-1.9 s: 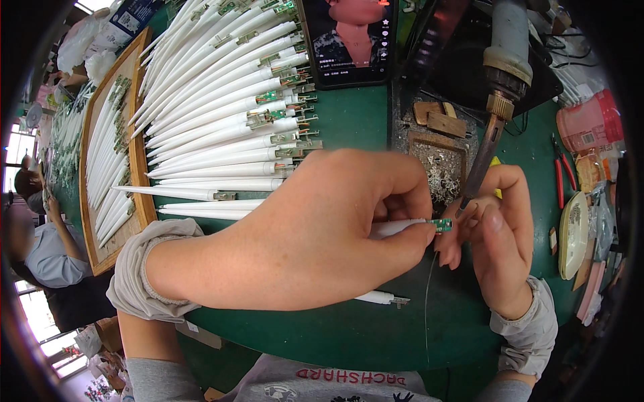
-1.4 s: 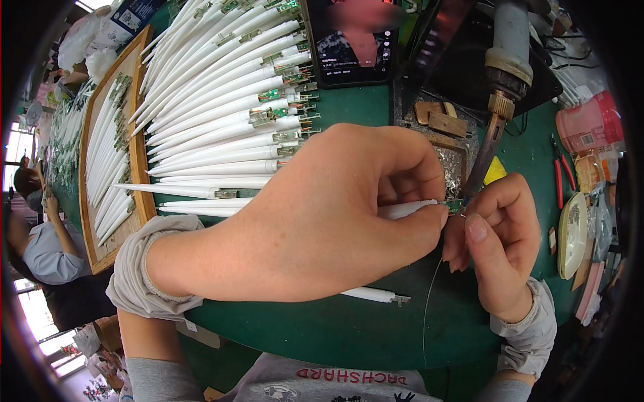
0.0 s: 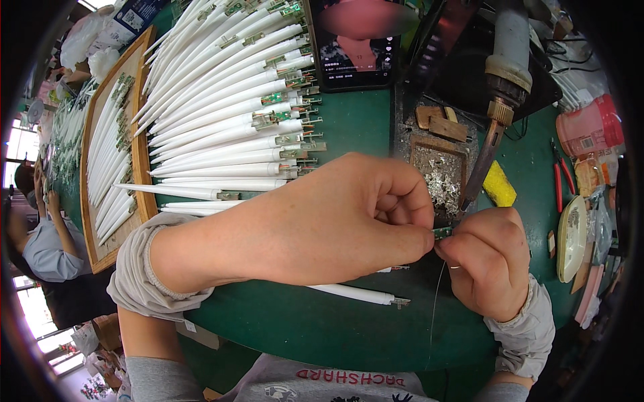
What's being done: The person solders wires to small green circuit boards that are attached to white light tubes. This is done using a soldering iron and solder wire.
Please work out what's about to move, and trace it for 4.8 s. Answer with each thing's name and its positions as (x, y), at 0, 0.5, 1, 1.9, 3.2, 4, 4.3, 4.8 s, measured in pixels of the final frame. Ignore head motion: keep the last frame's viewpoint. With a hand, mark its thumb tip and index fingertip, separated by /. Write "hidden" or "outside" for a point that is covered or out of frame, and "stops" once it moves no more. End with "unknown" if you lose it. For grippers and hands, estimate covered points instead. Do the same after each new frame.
white light tube with green circuit board: (439, 233) (392, 231) (391, 219) (401, 233) (333, 279) stops
white light tube with green circuit board: (216, 204) (216, 204) (216, 204) (216, 204) (172, 204) (404, 249) (384, 244) (387, 245)
thin solder wire: (438, 285) (435, 280) (448, 281) (439, 281) (444, 279) (424, 293) (421, 289) (419, 287)
left hand: (420, 248)/(416, 239) (411, 244)/(407, 231) (415, 229)/(411, 220) (418, 239)/(421, 229) (291, 224)/(294, 204) (391, 260)/(403, 234) (409, 259)/(406, 247) (407, 254)/(406, 241)
right hand: (443, 260)/(445, 238) (439, 240)/(449, 225) (463, 234)/(476, 225) (471, 233)/(484, 221) (459, 219)/(466, 215) (439, 258)/(443, 230) (437, 256)/(442, 233) (433, 252)/(438, 231)

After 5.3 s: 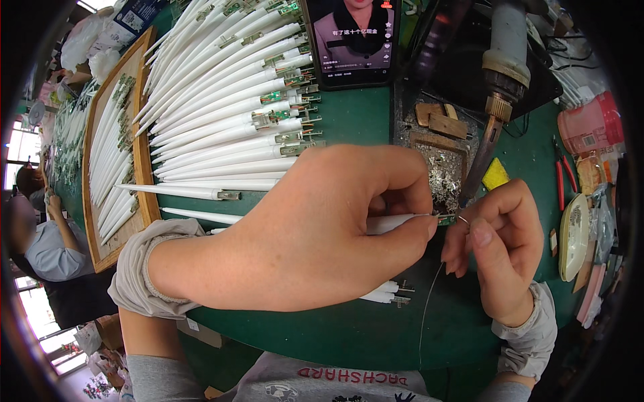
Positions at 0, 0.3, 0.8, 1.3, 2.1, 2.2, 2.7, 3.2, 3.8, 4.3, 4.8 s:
white light tube with green circuit board: (388, 223) (391, 222) (383, 216) (391, 221) (389, 226) (391, 229) (407, 248) (395, 242) (389, 210) (397, 214) (388, 215)
thin solder wire: (434, 282) (434, 285) (437, 283) (445, 280) (454, 286) (447, 284) (435, 291) (441, 292) (444, 279) stops
left hand: (415, 233)/(408, 225) (424, 230)/(418, 222) (425, 226)/(418, 221) (420, 230)/(418, 224) (414, 230)/(412, 228) (409, 233)/(406, 230) (399, 255)/(413, 240) (414, 260)/(411, 242) (419, 221)/(409, 213) (428, 224)/(420, 213) (416, 225)/(408, 215)
right hand: (475, 229)/(477, 217) (464, 240)/(480, 226) (466, 238)/(484, 221) (487, 230)/(491, 199) (466, 235)/(487, 218) (455, 241)/(476, 224) (441, 266)/(437, 239) (442, 264)/(445, 246) (475, 237)/(483, 210) (469, 236)/(475, 214) (472, 227)/(478, 208)

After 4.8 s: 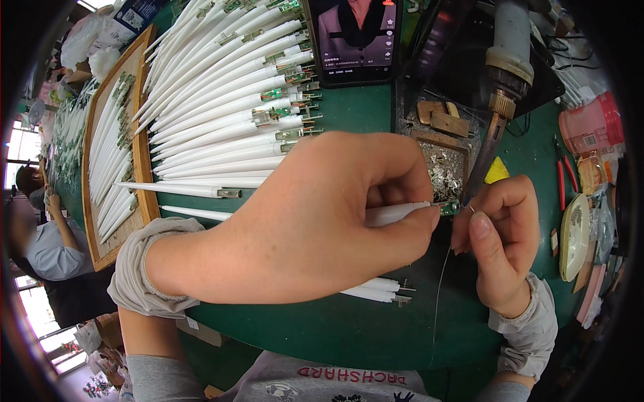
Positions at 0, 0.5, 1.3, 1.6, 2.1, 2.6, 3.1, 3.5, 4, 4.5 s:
white light tube with green circuit board: (390, 213) (260, 288) (330, 305) stops
white light tube with green circuit board: (215, 215) (215, 215) (374, 241) (389, 248) (381, 240) (399, 222) (420, 223) (411, 219) stops
thin solder wire: (442, 275) (441, 274) (419, 287) (419, 290) (421, 287) (433, 281) (435, 281) (432, 280) (441, 283) (439, 282)
left hand: (418, 223)/(410, 213) (375, 326)/(384, 316) (336, 246)/(347, 226) (390, 254)/(399, 231) (399, 249)/(402, 236) (410, 227)/(412, 216) (413, 229)/(418, 218) (417, 226)/(421, 214) (422, 214)/(423, 204) (426, 216)/(430, 204)
right hand: (474, 225)/(480, 206) (468, 220)/(474, 208) (423, 263)/(428, 233) (433, 253)/(433, 232) (433, 248)/(435, 228) (464, 232)/(467, 205) (445, 234)/(454, 213) (463, 225)/(472, 202) (460, 231)/(477, 213) (468, 232)/(485, 210)

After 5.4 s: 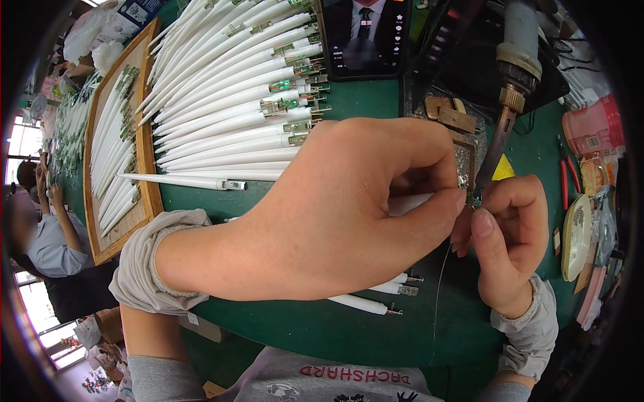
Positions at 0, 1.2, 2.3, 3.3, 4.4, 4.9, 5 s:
white light tube with green circuit board: (408, 203) (269, 250) (385, 273) stops
white light tube with green circuit board: (240, 175) (240, 175) (398, 221) (402, 217) (454, 205) (410, 223) (418, 226)
thin solder wire: (441, 275) (459, 276) (446, 283) (448, 278) (455, 277) (445, 278) (444, 277)
left hand: (441, 202)/(437, 200) (379, 303)/(395, 289) (405, 241)/(406, 218) (418, 231)/(416, 220) (432, 214)/(426, 209) (416, 233)/(414, 222) (413, 234)/(418, 224)
right hand: (474, 221)/(484, 199) (474, 203)/(482, 195) (446, 232)/(452, 216) (474, 213)/(474, 193) (467, 226)/(484, 208) (443, 235)/(458, 216) (442, 238)/(452, 219)

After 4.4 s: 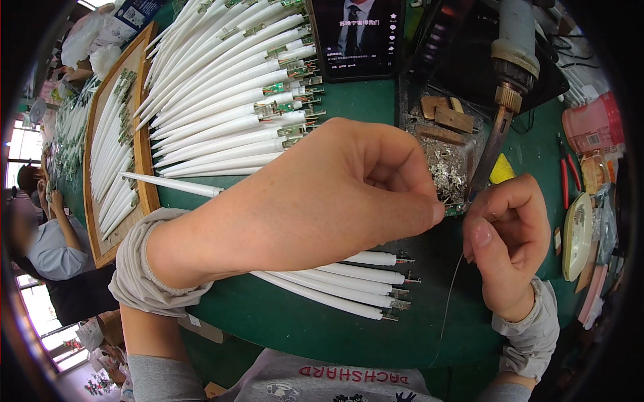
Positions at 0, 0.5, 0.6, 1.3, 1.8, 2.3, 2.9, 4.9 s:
white light tube with green circuit board: (449, 210) (401, 229) (408, 232) (399, 220) (451, 196) (421, 200) (415, 202) (339, 266)
white light tube with green circuit board: (183, 186) (183, 186) (183, 186) (183, 186) (183, 186) (183, 186) (183, 186) (308, 225)
thin solder wire: (453, 279) (442, 281) (442, 280) (451, 289) (444, 271) (444, 272) (449, 274) (433, 295)
left hand: (429, 216)/(422, 211) (413, 236)/(411, 225) (410, 236)/(415, 226) (423, 240)/(418, 227) (428, 211)/(422, 202) (428, 213)/(428, 189) (419, 217)/(425, 194) (265, 222)/(277, 202)
right hand: (466, 228)/(482, 209) (441, 238)/(455, 218) (440, 240)/(450, 221) (452, 246)/(461, 225) (476, 222)/(475, 205) (474, 215)/(474, 206) (481, 217)/(482, 203) (444, 235)/(454, 222)

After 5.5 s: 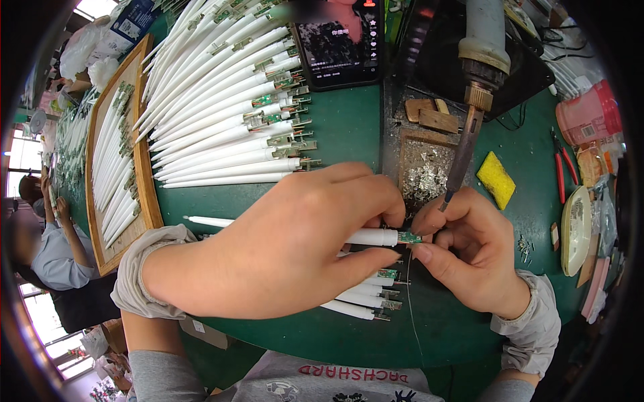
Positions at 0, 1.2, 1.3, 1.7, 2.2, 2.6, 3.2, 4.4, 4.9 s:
white light tube with green circuit board: (367, 237) (363, 229) (365, 222) (368, 214) (371, 210) (373, 205) (422, 204) (374, 226) (375, 228)
thin solder wire: (409, 283) (414, 279) (421, 279) (432, 281) (431, 278) (433, 279) (432, 277) (434, 281) (432, 274)
left hand: (376, 246)/(390, 221) (389, 244)/(391, 231) (394, 238)/(393, 224) (404, 228)/(399, 215) (408, 222)/(403, 208) (410, 215)/(406, 202) (410, 218)/(406, 204) (400, 241)/(401, 229) (397, 234)/(398, 221)
right hand: (418, 249)/(421, 225) (441, 238)/(447, 209) (446, 232)/(454, 208) (441, 234)/(459, 221) (443, 229)/(464, 211) (449, 227)/(465, 211) (460, 223)/(470, 201) (433, 241)/(437, 225) (440, 238)/(453, 213)

